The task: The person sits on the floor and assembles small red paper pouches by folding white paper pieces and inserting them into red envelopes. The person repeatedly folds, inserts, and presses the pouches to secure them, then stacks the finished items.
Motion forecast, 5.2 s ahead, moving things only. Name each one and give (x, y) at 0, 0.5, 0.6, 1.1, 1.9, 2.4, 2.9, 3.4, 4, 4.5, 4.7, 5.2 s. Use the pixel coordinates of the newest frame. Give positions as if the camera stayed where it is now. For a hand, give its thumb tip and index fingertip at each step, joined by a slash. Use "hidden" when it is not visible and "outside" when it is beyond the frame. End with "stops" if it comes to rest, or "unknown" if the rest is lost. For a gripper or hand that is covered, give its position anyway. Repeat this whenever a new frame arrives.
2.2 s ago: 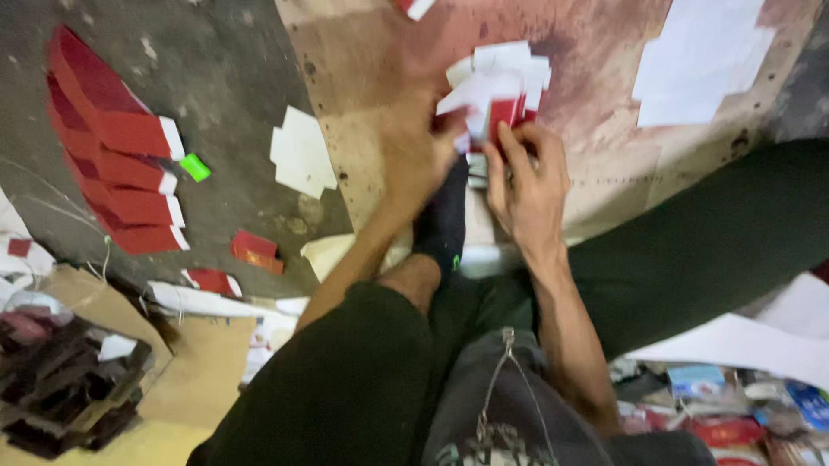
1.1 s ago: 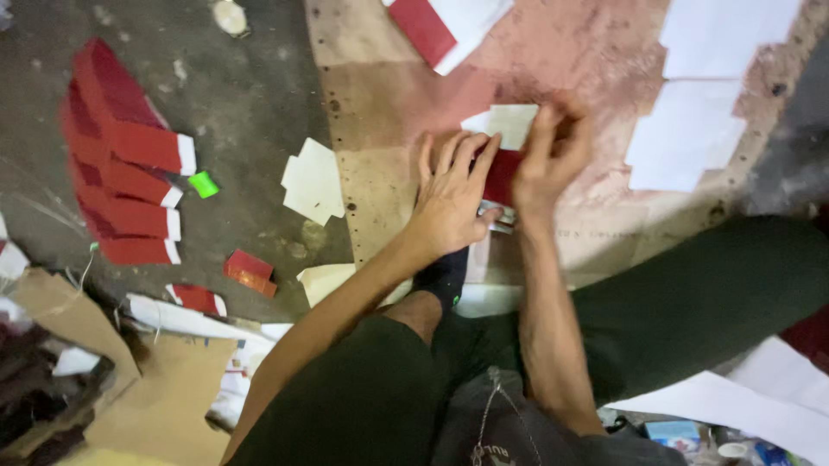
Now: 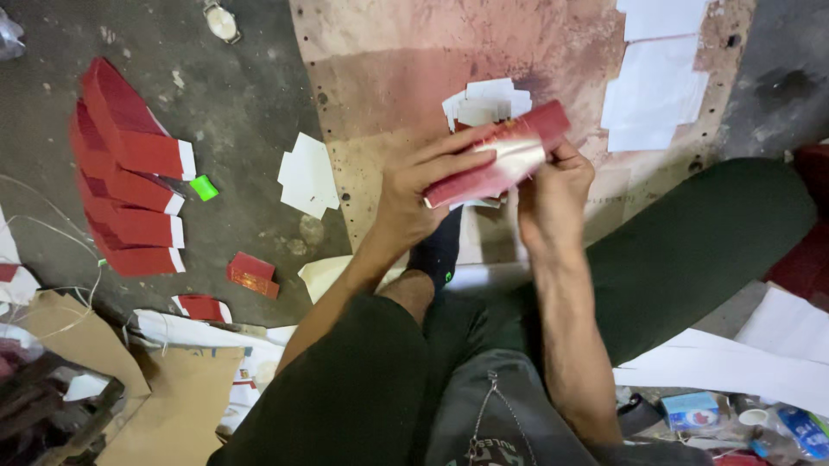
stack of folded red-and-white paper pouches: (487, 109) (487, 109) (487, 109) (487, 109) (492, 126) (488, 104) (485, 106) (492, 117) (488, 70) (480, 106) (482, 93) (481, 118)
bunch of flat red-and-white paper blanks: (497, 155) (476, 161) (463, 154) (455, 141) (441, 129) (464, 163) (454, 162) (452, 156) (450, 131) (441, 162) (445, 148) (440, 173)
left hand: (467, 164)/(478, 132) (441, 190)/(453, 165) (435, 179)/(438, 164) (424, 183)/(423, 158) (407, 144)/(402, 134) (423, 157)/(420, 134) (443, 159)/(435, 131) (441, 161)/(426, 126) (428, 163)/(423, 141) (432, 164)/(428, 145) (432, 171)/(425, 153) (439, 166)/(426, 138)
right hand: (514, 151)/(519, 131) (473, 166)/(500, 142) (466, 178)/(508, 147) (500, 181)/(504, 189) (491, 171)/(509, 151) (491, 169)/(499, 147) (491, 163)/(494, 142) (482, 159)/(484, 139) (485, 183)/(485, 166) (489, 175)/(493, 151) (485, 187)/(487, 168) (486, 174)/(495, 151)

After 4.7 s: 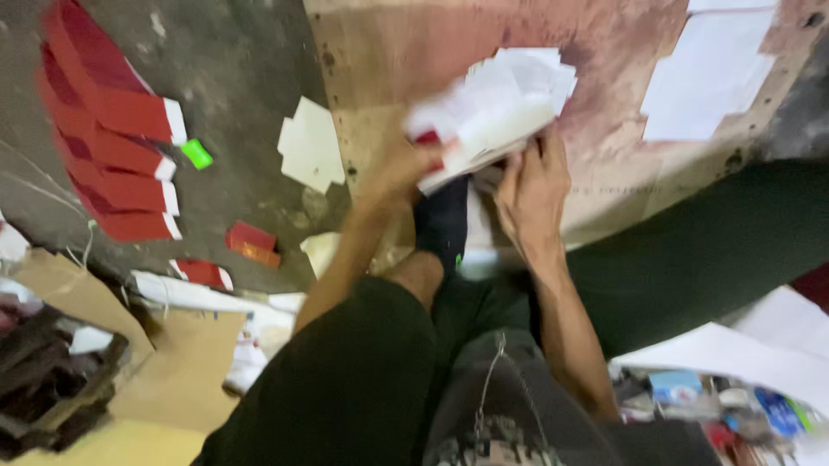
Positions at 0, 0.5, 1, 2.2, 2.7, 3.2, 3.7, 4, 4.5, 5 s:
stack of folded red-and-white paper pouches: (538, 78) (538, 113) (542, 132) (533, 108) (537, 105) (541, 113) (543, 117) (553, 84) (559, 75) (560, 77)
bunch of flat red-and-white paper blanks: (474, 129) (470, 163) (468, 139) (459, 104) (459, 96) (461, 98) (464, 97) (467, 101) (469, 97) (465, 91)
left hand: (454, 151)/(446, 129) (463, 148)/(451, 114) (430, 133)/(423, 114) (443, 125)/(438, 108) (446, 122)/(441, 105) (450, 127)/(440, 106) (456, 122)/(446, 102) (454, 125)/(440, 102) (457, 114)/(445, 86) (455, 117)/(442, 91)
right hand: (514, 174)/(518, 153) (519, 163)/(530, 136) (497, 163)/(516, 144) (496, 175)/(512, 145) (498, 165)/(514, 135) (502, 172)/(513, 147) (504, 173)/(514, 145) (497, 180)/(506, 158) (495, 170)/(505, 147) (499, 170)/(508, 147)

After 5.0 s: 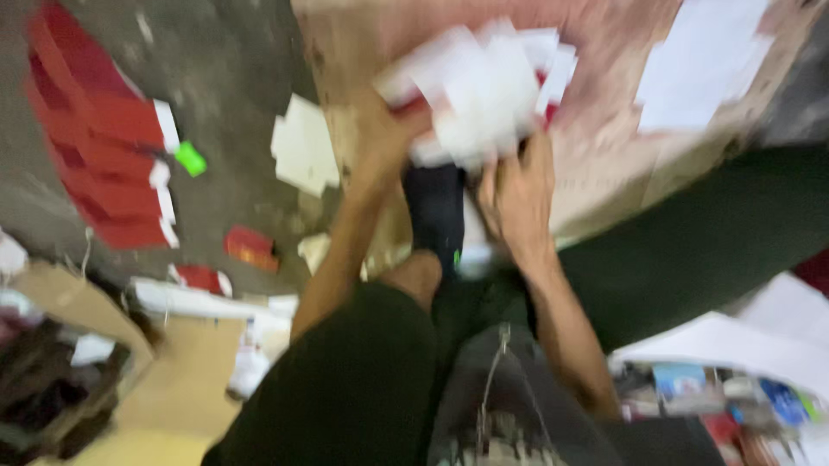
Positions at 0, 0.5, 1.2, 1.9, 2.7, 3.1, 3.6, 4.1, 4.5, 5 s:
stack of folded red-and-white paper pouches: (551, 78) (520, 106) (531, 114) (533, 106) (525, 118) (524, 110) (521, 120) (527, 119) (521, 134) (505, 128)
bunch of flat red-and-white paper blanks: (459, 93) (436, 73) (466, 125) (457, 141) (459, 116) (436, 102) (408, 96) (445, 118) (481, 145) hidden
left hand: (449, 119)/(435, 94) (444, 116)/(437, 102) (454, 127)/(431, 107) (449, 128)/(437, 116) (456, 117)/(442, 102) (452, 109)/(438, 105) (402, 108)/(395, 99) (455, 120)/(455, 110) (480, 141)/(471, 101) (483, 159)/(491, 109)
right hand: (494, 170)/(502, 147) (491, 176)/(499, 148) (485, 168)/(501, 133) (484, 179)/(504, 148) (485, 174)/(499, 151) (506, 148)/(511, 134) (486, 170)/(506, 142) (510, 167)/(511, 146) (506, 163)/(528, 148) (496, 155)/(505, 106)

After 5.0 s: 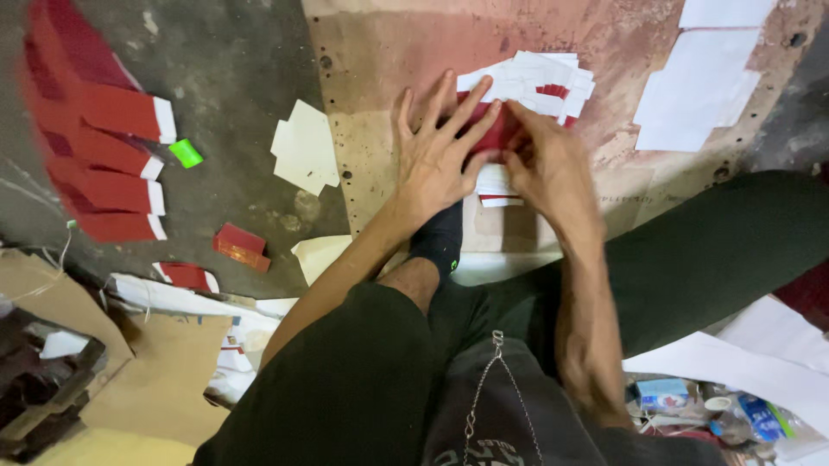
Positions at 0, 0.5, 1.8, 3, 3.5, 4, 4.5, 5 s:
stack of folded red-and-white paper pouches: (512, 123) (501, 127) (489, 156) (525, 150) (523, 123) (516, 122) (491, 142) (501, 146)
left hand: (487, 154)/(497, 103) (498, 168)/(473, 58) (490, 144)/(491, 139) (514, 174)/(527, 85) (504, 142)/(499, 112) (484, 152)/(487, 103) (477, 167)/(479, 90) (493, 82)/(466, 14)
right hand: (501, 151)/(513, 100) (513, 151)/(563, 122) (515, 144)/(526, 112) (599, 189)/(588, 95) (551, 149)/(617, 95) (599, 71)/(591, 52) (458, 178)/(509, 82) (502, 138)/(563, 73)

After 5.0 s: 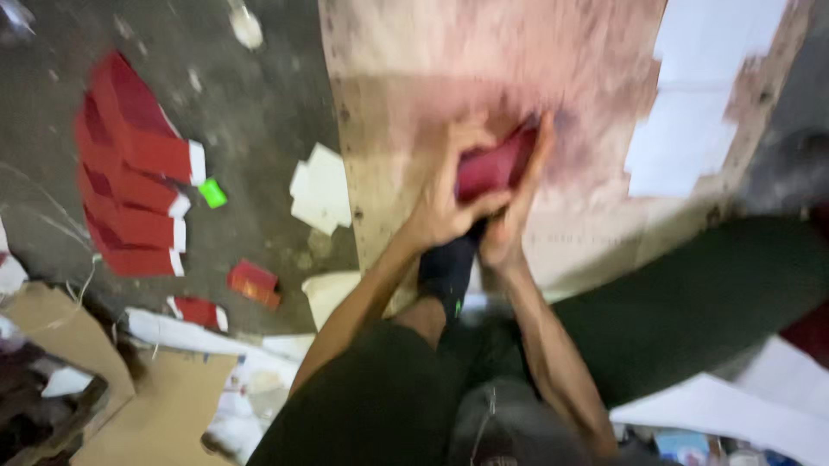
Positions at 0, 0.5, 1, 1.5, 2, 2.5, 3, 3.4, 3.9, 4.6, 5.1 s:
stack of folded red-and-white paper pouches: (495, 166) (475, 122) (477, 140) (481, 144) (479, 169) (482, 160) (489, 140) (475, 164) (483, 166) (490, 127) (490, 147)
left hand: (485, 107)/(459, 48) (468, 126)/(457, 82) (478, 149)/(462, 103) (479, 153)/(470, 112) (476, 156)/(472, 126) (474, 157)/(475, 136) (469, 147)/(474, 135) (472, 171)/(469, 145) (468, 176)/(473, 146) (467, 158)/(477, 123) (450, 160)/(478, 131)
right hand: (496, 157)/(549, 98) (481, 168)/(528, 111) (485, 171)/(559, 130) (491, 182)/(566, 125) (481, 187)/(520, 121) (480, 194)/(497, 154) (478, 180)/(536, 138) (490, 173)/(502, 134) (504, 178)/(514, 136) (490, 145)/(502, 105) (506, 153)/(515, 130)

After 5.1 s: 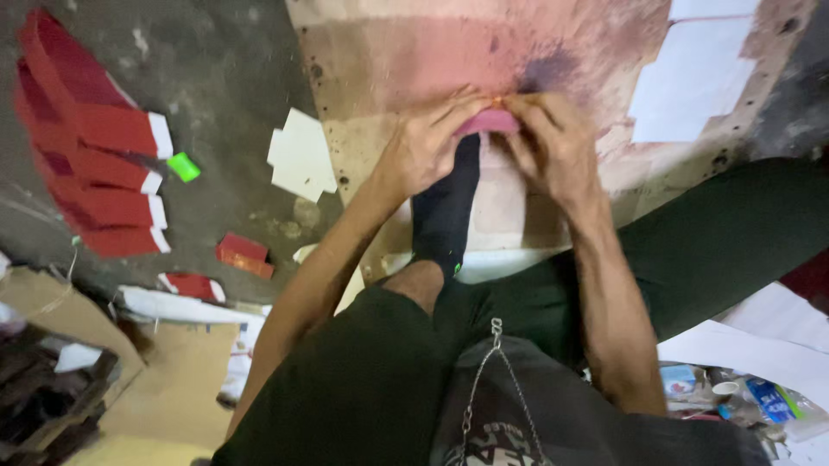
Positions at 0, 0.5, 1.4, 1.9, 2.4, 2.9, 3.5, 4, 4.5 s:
stack of folded red-and-white paper pouches: (491, 116) (504, 113) (494, 124) (483, 139) (478, 138) (494, 133) (535, 48) (541, 18) outside
left hand: (448, 131)/(478, 99) (456, 144)/(498, 91) (481, 144)/(488, 102) (479, 137)/(487, 106) (479, 137)/(487, 114) (481, 150)/(486, 121) (451, 104)/(489, 55) (469, 45)/outside outside
right hand: (508, 122)/(518, 97) (508, 141)/(521, 110) (502, 138)/(523, 136) (501, 129)/(518, 109) (505, 130)/(522, 117) (515, 133)/(522, 136) (577, 45)/outside (615, 19)/outside (568, 15)/outside

